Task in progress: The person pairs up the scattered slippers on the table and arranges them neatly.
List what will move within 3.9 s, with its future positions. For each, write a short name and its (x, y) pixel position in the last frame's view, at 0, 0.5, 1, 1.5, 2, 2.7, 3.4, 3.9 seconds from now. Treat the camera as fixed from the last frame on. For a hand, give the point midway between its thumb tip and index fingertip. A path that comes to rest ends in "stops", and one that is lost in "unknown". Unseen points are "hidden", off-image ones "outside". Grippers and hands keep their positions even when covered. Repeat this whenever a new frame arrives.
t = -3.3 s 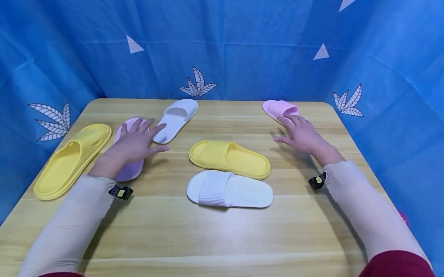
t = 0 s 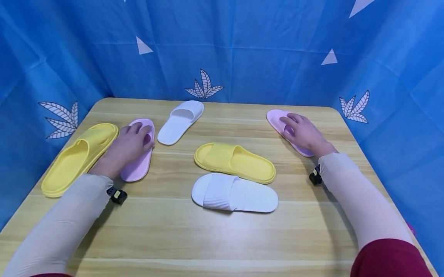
pink slipper: (139, 149) (137, 151) (140, 150) (143, 148) (150, 141) (170, 135) (194, 132) (207, 132)
pink slipper: (292, 132) (290, 134) (288, 137) (287, 138) (288, 137) (292, 138) (298, 140) (301, 141)
left hand: (147, 135) (148, 138) (151, 138) (155, 137) (163, 129) (184, 124) (209, 120) (220, 119)
right hand: (279, 126) (277, 129) (275, 130) (274, 131) (275, 130) (279, 130) (286, 128) (289, 127)

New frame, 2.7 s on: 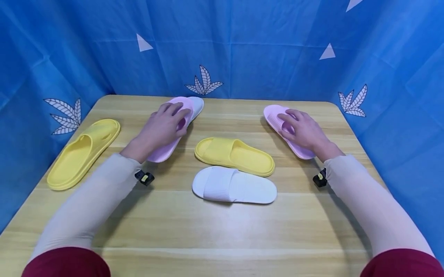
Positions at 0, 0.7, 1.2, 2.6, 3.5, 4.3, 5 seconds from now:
pink slipper: (171, 129) (193, 126) (207, 126) (251, 125) (271, 126) (282, 134) (282, 139)
pink slipper: (290, 132) (296, 133) (299, 134) (302, 132) (302, 131) (309, 134) (308, 138)
left hand: (184, 119) (208, 115) (220, 114) (265, 110) (284, 109) (293, 118) (294, 126)
right hand: (277, 124) (285, 122) (287, 121) (291, 117) (293, 117) (298, 119) (299, 126)

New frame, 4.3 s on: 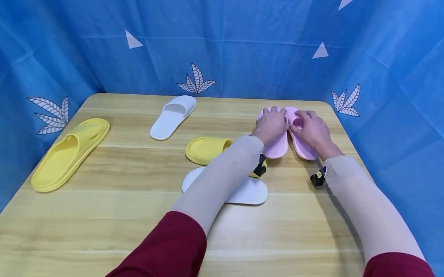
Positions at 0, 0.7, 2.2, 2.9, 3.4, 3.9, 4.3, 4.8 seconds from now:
pink slipper: (275, 134) (275, 139) (280, 145) stops
pink slipper: (301, 134) (300, 137) (304, 143) stops
left hand: (285, 118) (286, 126) (287, 129) (280, 127) (267, 126) (255, 127) (243, 127) (225, 134)
right hand: (291, 119) (292, 125) (297, 128) (294, 126) (286, 122) (274, 122) (262, 126) (248, 131)

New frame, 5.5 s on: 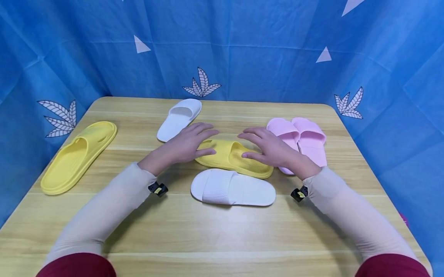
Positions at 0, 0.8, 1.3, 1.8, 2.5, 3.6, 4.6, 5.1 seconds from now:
left hand: (215, 142) (192, 144) (171, 141) (146, 137) (115, 135) (93, 137) stops
right hand: (239, 146) (221, 161) (217, 161) (217, 162) (218, 162) (218, 161) (220, 155) (221, 156)

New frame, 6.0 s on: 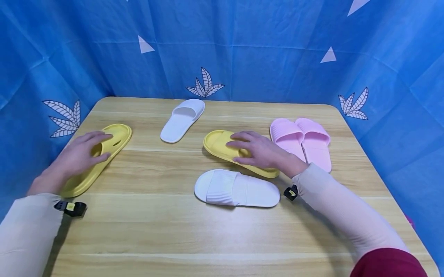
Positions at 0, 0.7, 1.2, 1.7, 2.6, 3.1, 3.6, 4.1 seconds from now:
yellow slipper: (95, 158) (108, 156) (119, 153) (132, 152) (157, 147) (174, 144) (187, 141) (201, 138)
yellow slipper: (241, 154) (245, 151) (247, 151) (248, 149) (252, 149) (254, 149) (255, 147) (257, 147)
left hand: (108, 145) (119, 145) (129, 144) (142, 142) (168, 138) (184, 135) (198, 132) (212, 129)
right hand: (228, 153) (231, 147) (232, 146) (234, 143) (238, 137) (240, 136) (242, 134) (245, 132)

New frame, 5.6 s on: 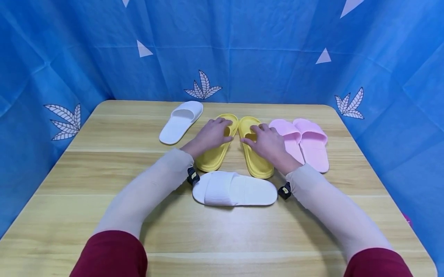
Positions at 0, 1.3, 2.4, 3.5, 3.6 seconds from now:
yellow slipper: (218, 142) (229, 147) stops
white ribbed slipper: (234, 190) (239, 199) stops
left hand: (229, 130) (234, 135) (229, 137) (205, 131) (202, 130)
right hand: (244, 134) (250, 135) (252, 137) (236, 159) (234, 162)

